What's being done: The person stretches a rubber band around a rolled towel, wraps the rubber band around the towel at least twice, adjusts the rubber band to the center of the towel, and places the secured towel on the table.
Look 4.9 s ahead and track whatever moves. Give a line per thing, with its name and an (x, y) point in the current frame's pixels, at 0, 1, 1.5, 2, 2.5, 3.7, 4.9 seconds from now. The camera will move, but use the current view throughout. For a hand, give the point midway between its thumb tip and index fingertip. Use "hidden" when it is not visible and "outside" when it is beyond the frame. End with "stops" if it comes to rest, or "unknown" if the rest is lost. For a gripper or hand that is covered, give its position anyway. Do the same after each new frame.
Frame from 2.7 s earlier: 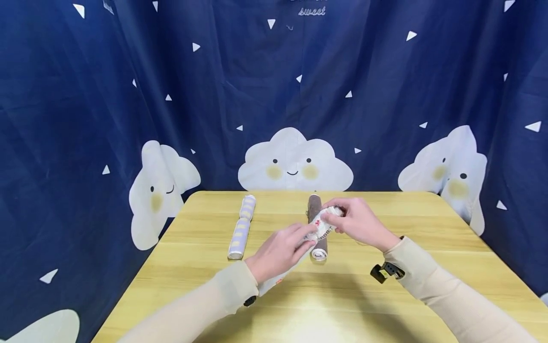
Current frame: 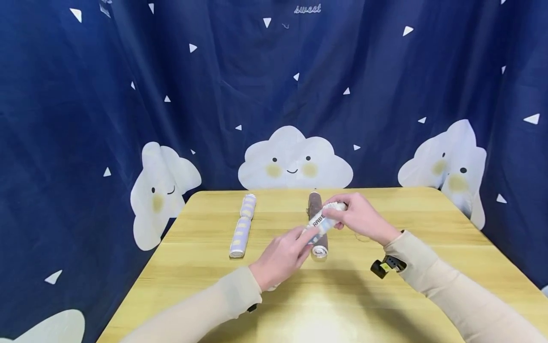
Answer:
left hand: (315, 240) (308, 252) (304, 250) (302, 244) (307, 246) (309, 254) (313, 243)

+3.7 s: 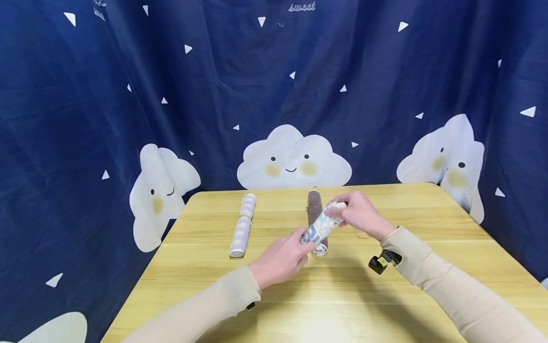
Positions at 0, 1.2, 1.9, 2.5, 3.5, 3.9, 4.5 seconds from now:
left hand: (308, 252) (311, 241) (313, 243) (308, 246) (304, 258) (301, 249) (304, 247)

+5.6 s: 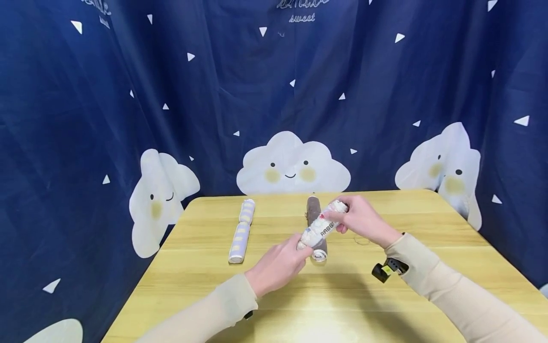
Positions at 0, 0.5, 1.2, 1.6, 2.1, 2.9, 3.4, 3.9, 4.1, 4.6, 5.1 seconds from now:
white patterned rolled towel: (307, 244) (306, 243) (308, 244) (304, 243) (291, 234) (272, 225) stops
thin rubber band: (307, 245) (304, 247) (309, 246) (308, 246) (295, 236) hidden hidden hidden hidden hidden hidden
left hand: (306, 256) (306, 245) (310, 253) (307, 251) (297, 233) (276, 215) (271, 216) (270, 218) (270, 219) (272, 219) (270, 211)
right hand: (324, 216) (322, 211) (322, 210) (319, 208) (323, 205) (335, 223) (339, 226) (341, 230) (341, 231) (344, 234) (345, 233)

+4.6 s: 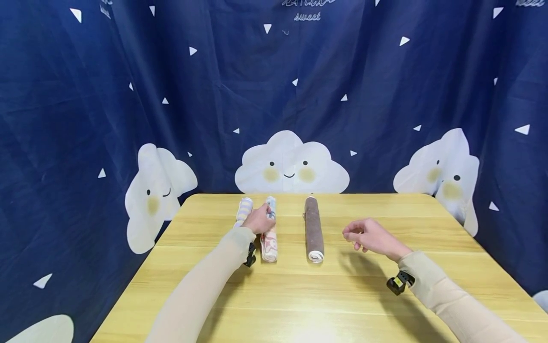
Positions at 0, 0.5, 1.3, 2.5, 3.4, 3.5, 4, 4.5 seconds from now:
left hand: (270, 219) (268, 211) (307, 215) (308, 213) (318, 206) (318, 206) (314, 210) (308, 219)
right hand: (343, 236) (344, 236) (351, 240) (360, 241) (354, 244) (354, 245) (357, 250) (355, 250)

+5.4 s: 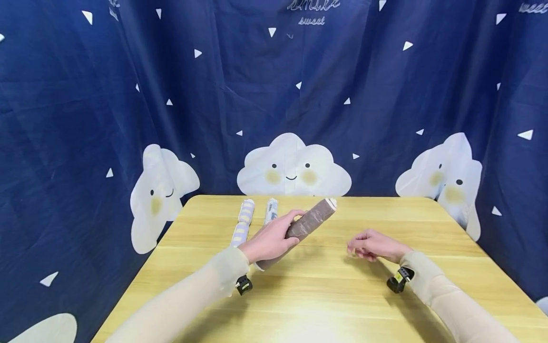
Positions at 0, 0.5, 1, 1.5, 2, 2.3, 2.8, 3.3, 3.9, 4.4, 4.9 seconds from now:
brown rolled towel: (297, 233) (295, 237) (295, 237) (296, 238) (298, 241) (297, 244) (297, 243) (299, 243) (293, 243) (290, 254) (288, 255)
thin rubber band: (349, 252) (337, 233) (338, 228) (338, 226) (337, 224) (334, 228) (333, 231) (328, 236) (312, 235) (312, 233) (308, 228)
left hand: (301, 227) (302, 231) (302, 230) (306, 230) (309, 236) (310, 239) (308, 241) (309, 244) (305, 236) (313, 234) (306, 224)
right hand: (349, 252) (336, 233) (335, 227) (338, 223) (334, 222) (330, 226) (328, 230) (320, 233) (309, 234) (309, 232) (312, 225)

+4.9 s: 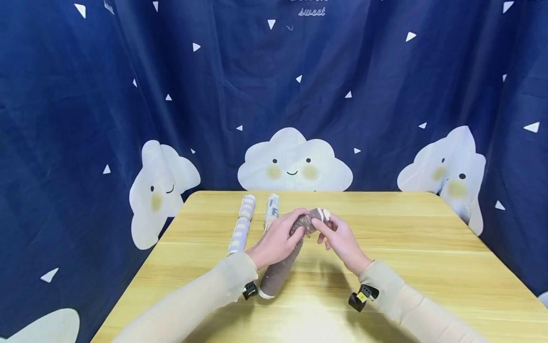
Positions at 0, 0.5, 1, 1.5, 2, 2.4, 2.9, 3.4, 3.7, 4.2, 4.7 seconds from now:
brown rolled towel: (289, 251) (289, 246) (293, 257) (294, 255) (299, 254) (300, 249) (288, 258) (283, 253) (285, 249) (289, 246) (294, 237)
thin rubber band: (308, 224) (302, 223) (309, 229) (304, 217) (306, 217) (302, 215) (303, 223) (305, 232) (310, 230) (310, 236) (311, 229)
left hand: (306, 220) (299, 211) (304, 224) (289, 215) (290, 212) (288, 212) (300, 220) (304, 231) (304, 233) (308, 237) (311, 228)
right hand: (312, 221) (302, 242) (309, 228) (320, 199) (319, 205) (311, 206) (307, 210) (303, 227) (313, 229) (317, 230) (318, 219)

